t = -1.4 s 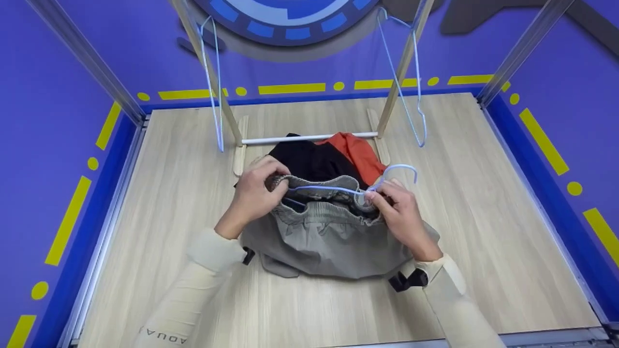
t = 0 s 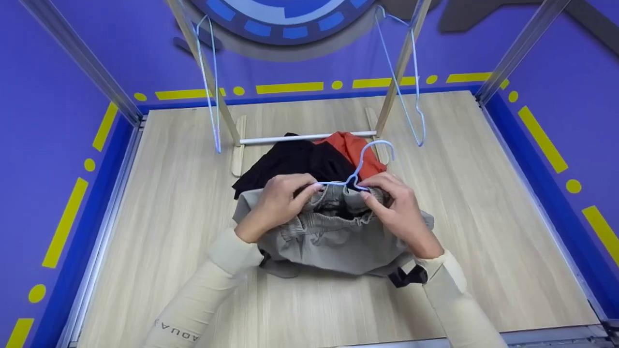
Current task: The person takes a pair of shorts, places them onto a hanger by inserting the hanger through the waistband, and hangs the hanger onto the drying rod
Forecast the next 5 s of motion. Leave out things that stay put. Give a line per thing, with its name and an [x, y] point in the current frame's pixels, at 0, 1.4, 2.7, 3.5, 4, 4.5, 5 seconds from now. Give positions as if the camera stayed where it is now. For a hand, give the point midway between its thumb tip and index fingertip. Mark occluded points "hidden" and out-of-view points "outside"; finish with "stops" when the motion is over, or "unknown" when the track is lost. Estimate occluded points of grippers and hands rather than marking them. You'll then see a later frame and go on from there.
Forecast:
gray shorts: [331, 239] [328, 233] [328, 231] [331, 232] [340, 228] [344, 228] [347, 225]
light blue wire hanger: [348, 191] [324, 179] [331, 176] [347, 182] [370, 174] [392, 170] [400, 169]
left hand: [323, 192] [296, 181] [300, 181] [312, 188] [283, 186] [272, 191] [265, 191]
right hand: [364, 193] [417, 195] [385, 180] [348, 178] [372, 166] [397, 163] [408, 161]

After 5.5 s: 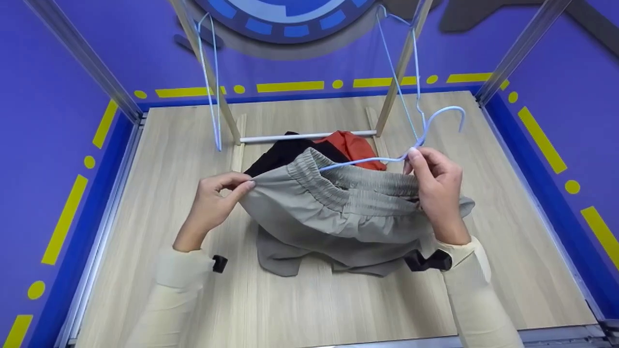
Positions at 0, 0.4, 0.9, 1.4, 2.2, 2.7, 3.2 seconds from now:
gray shorts: [343, 218] [342, 220] [344, 228] [343, 230] [339, 224] [343, 212] [330, 179]
light blue wire hanger: [402, 166] [399, 168] [373, 179] [369, 172] [337, 154] [337, 147] [284, 76]
left hand: [256, 188] [260, 182] [298, 190] [293, 193] [262, 183] [260, 179] [224, 155]
right hand: [412, 159] [407, 162] [377, 171] [380, 164] [441, 180] [469, 168] [478, 169]

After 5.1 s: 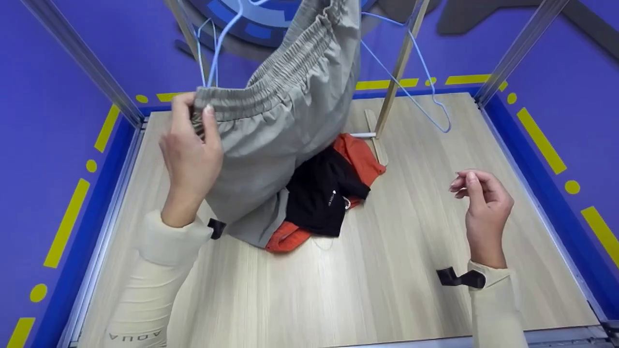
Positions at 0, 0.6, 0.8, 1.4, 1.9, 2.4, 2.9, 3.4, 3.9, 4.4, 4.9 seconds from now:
gray shorts: [276, 130] [273, 149] [262, 155] [278, 170] [267, 173] [241, 174] stops
light blue wire hanger: [235, 19] [279, 15] [282, 13] [319, 48] [315, 45] stops
left hand: [209, 107] [240, 100] [242, 98] [289, 122] [286, 140] [310, 210] [319, 231] [314, 230] [313, 226] [311, 218] [308, 196]
right hand: [467, 180] [469, 195] [454, 216] [444, 221] [423, 218] [405, 217] [404, 218] [404, 220] [400, 222] [395, 223] [392, 223]

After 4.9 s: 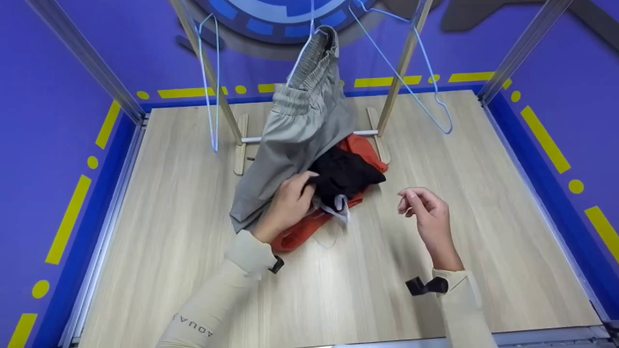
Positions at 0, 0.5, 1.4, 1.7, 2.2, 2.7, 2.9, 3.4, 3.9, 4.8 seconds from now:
black shorts with white drawstring: [340, 179] [342, 195] [342, 197] [344, 197] [320, 184] [323, 198] [321, 202] [319, 210] [340, 210] [344, 204]
left hand: [320, 184] [332, 175] [360, 173] [358, 171] [312, 148] [297, 170] [296, 180] [315, 193] [325, 200] [309, 164]
right hand: [406, 196] [394, 201] [350, 225] [365, 221] [396, 204] [410, 189] [410, 181] [414, 173] [429, 167] [414, 178]

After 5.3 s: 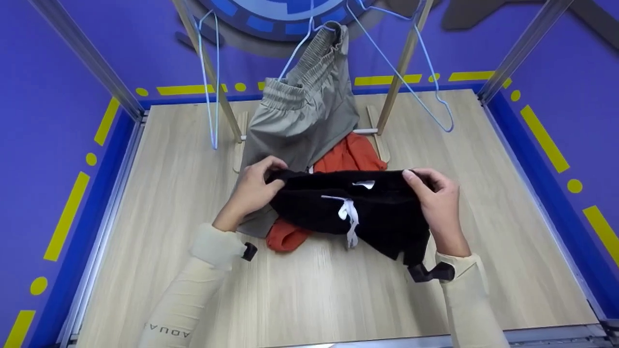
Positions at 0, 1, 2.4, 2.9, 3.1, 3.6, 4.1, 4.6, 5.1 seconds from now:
black shorts with white drawstring: [353, 208] [346, 212] stops
light blue wire hanger: [209, 74] [209, 74] [209, 51] [189, 51] [186, 51] [183, 60] [169, 68] [182, 84] [249, 127]
left hand: [290, 178] [285, 162] [208, 95] [191, 101] [189, 107] [187, 122] [164, 135] [154, 146] [196, 164]
right hand: [408, 177] [382, 188] [380, 187] [382, 187] [382, 188] [384, 185] [385, 185] [386, 185] [390, 183]

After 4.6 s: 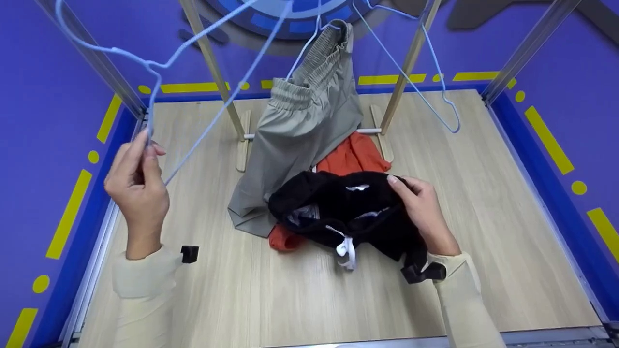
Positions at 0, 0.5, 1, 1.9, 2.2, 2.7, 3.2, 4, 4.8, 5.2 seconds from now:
black shorts with white drawstring: [346, 211] [348, 210] [351, 211] [348, 216] [350, 215] [352, 218] [352, 220] [351, 215] [360, 214] [360, 216]
light blue wire hanger: [189, 82] [256, 126] [289, 180] [330, 197] [346, 202] [350, 196] [355, 199] [373, 177] [379, 180] [384, 189]
left hand: [160, 144] [202, 163] [230, 190] [275, 206] [298, 210] [302, 207] [301, 199] [332, 229] [305, 202] [296, 188]
right hand: [391, 186] [395, 183] [400, 181] [385, 183] [385, 180] [374, 187] [374, 192] [396, 175] [402, 180] [401, 191]

